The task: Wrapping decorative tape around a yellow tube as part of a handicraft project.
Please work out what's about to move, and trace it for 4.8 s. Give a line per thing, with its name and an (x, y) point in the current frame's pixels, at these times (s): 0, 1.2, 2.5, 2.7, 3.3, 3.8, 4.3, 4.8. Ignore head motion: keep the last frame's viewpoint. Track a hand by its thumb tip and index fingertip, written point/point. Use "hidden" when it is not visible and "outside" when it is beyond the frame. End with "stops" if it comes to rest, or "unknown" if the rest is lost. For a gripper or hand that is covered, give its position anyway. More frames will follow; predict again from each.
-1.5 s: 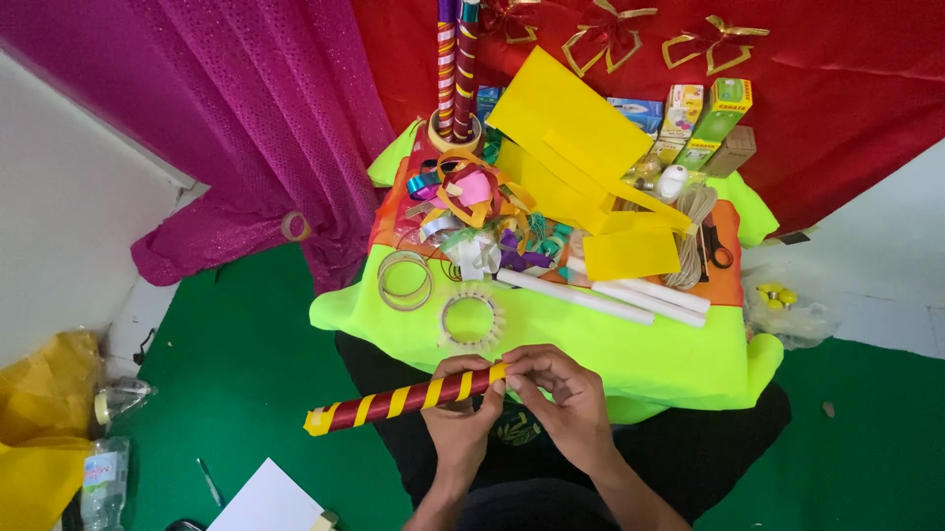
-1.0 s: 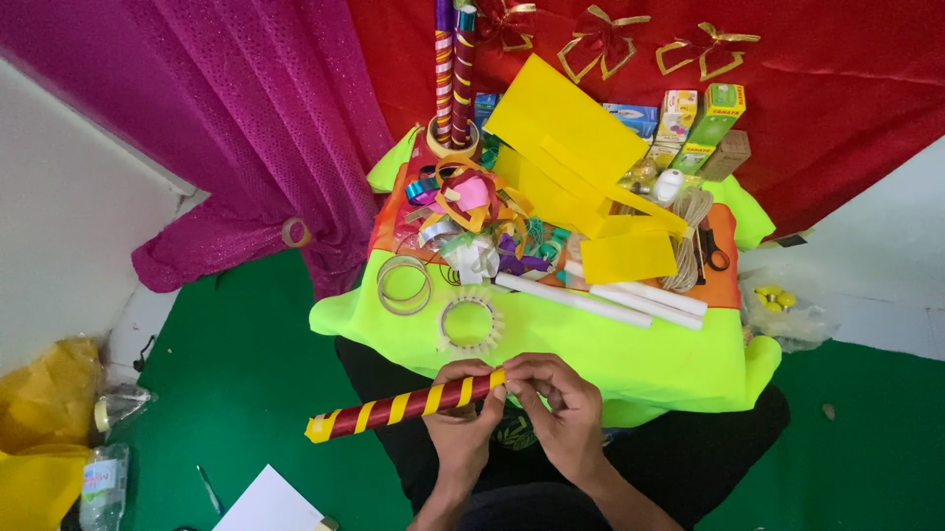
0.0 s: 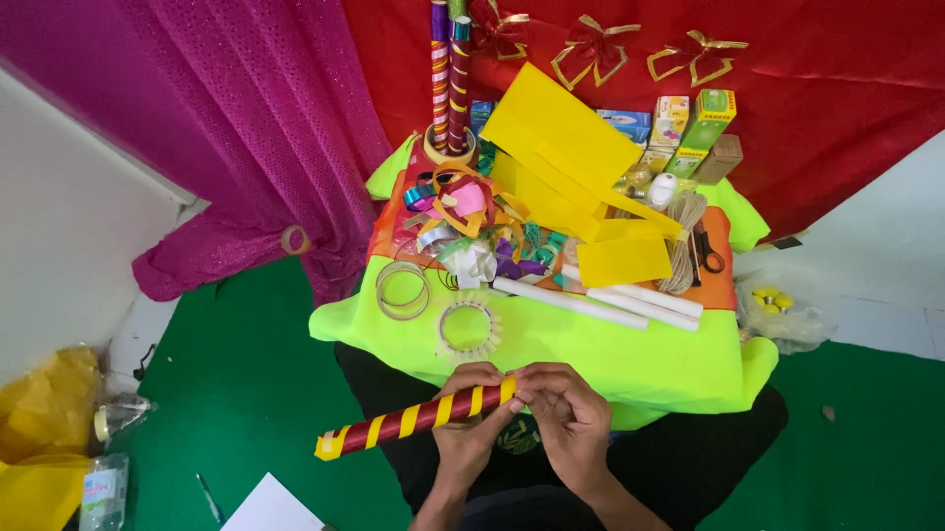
maroon and yellow spiral-striped tube: (416, 417) (437, 450) (449, 462) (456, 470) (457, 468) (467, 471) (464, 465) (476, 471)
left hand: (520, 400)/(498, 383) (540, 414)/(523, 398) (544, 417)/(528, 406) (547, 422)/(534, 410) (554, 423)/(528, 409) (552, 427)/(541, 413) (557, 417)/(538, 404) (557, 423)/(542, 411)
right hand: (522, 393)/(520, 386) (531, 384)/(562, 356) (542, 398)/(535, 403) (543, 397)/(538, 402) (567, 393)/(555, 385) (554, 395)/(558, 406) (558, 399)/(559, 399) (551, 390)/(561, 402)

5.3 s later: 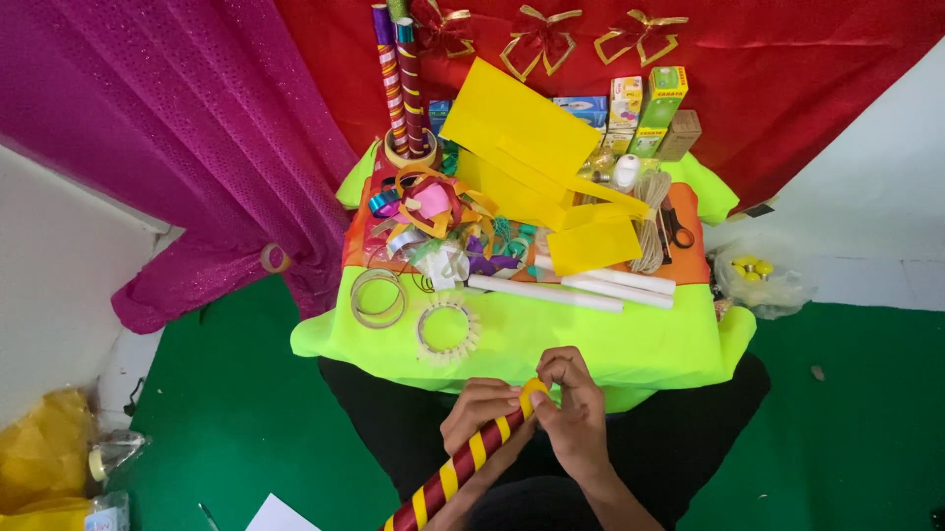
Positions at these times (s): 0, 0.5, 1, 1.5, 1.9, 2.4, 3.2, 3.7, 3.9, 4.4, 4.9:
maroon and yellow spiral-striped tube: (455, 471) (443, 451) (441, 455) (447, 464) (452, 466) (447, 457) (436, 442) (443, 451) (446, 458) (445, 431) (441, 433)
left hand: (540, 412)/(518, 407) (535, 402)/(512, 392) (538, 410)/(515, 400) (538, 415)/(517, 405) (541, 409)/(522, 400) (539, 406)/(517, 399) (531, 401)/(510, 388) (536, 408)/(515, 394) (534, 412)/(517, 396) (538, 398)/(514, 386) (537, 399)/(514, 385)
right hand: (533, 389)/(542, 396) (539, 395)/(536, 391) (532, 384)/(536, 397) (534, 388)/(536, 396) (548, 387)/(549, 399) (544, 393)/(541, 395) (530, 382)/(531, 396) (532, 384)/(535, 394) (528, 380)/(533, 395) (567, 369)/(551, 392) (534, 381)/(544, 396)

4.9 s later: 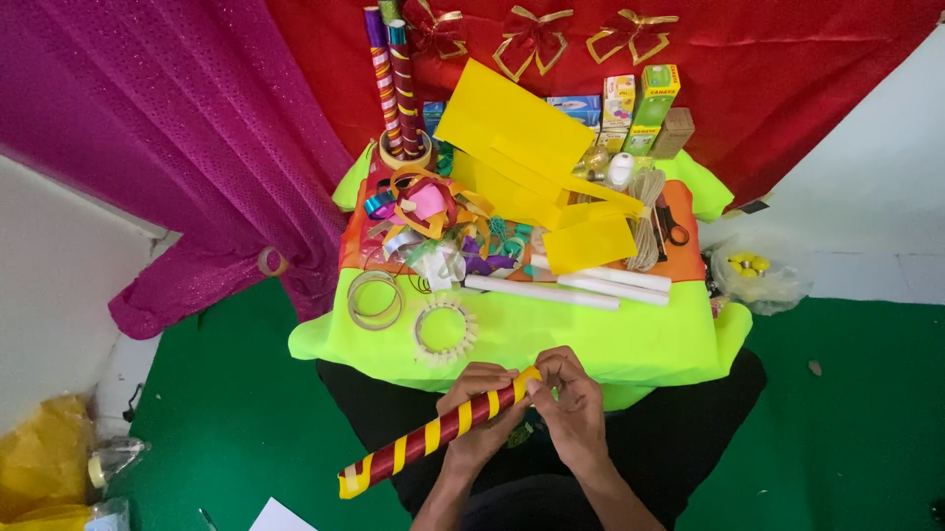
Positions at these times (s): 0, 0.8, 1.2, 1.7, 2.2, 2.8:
maroon and yellow spiral-striped tube: (439, 432) (441, 439) (447, 446) (489, 365) (544, 359) (471, 349)
left hand: (533, 397)/(510, 383) (536, 403)/(512, 387) (536, 403)/(519, 389) (554, 411)/(537, 393) (560, 417)/(549, 378) (444, 329)/(474, 325)
right hand: (530, 379)/(540, 394) (532, 381)/(534, 392) (530, 371)/(537, 393) (567, 369)/(559, 357) (539, 378)/(543, 358) (506, 343)/(513, 339)

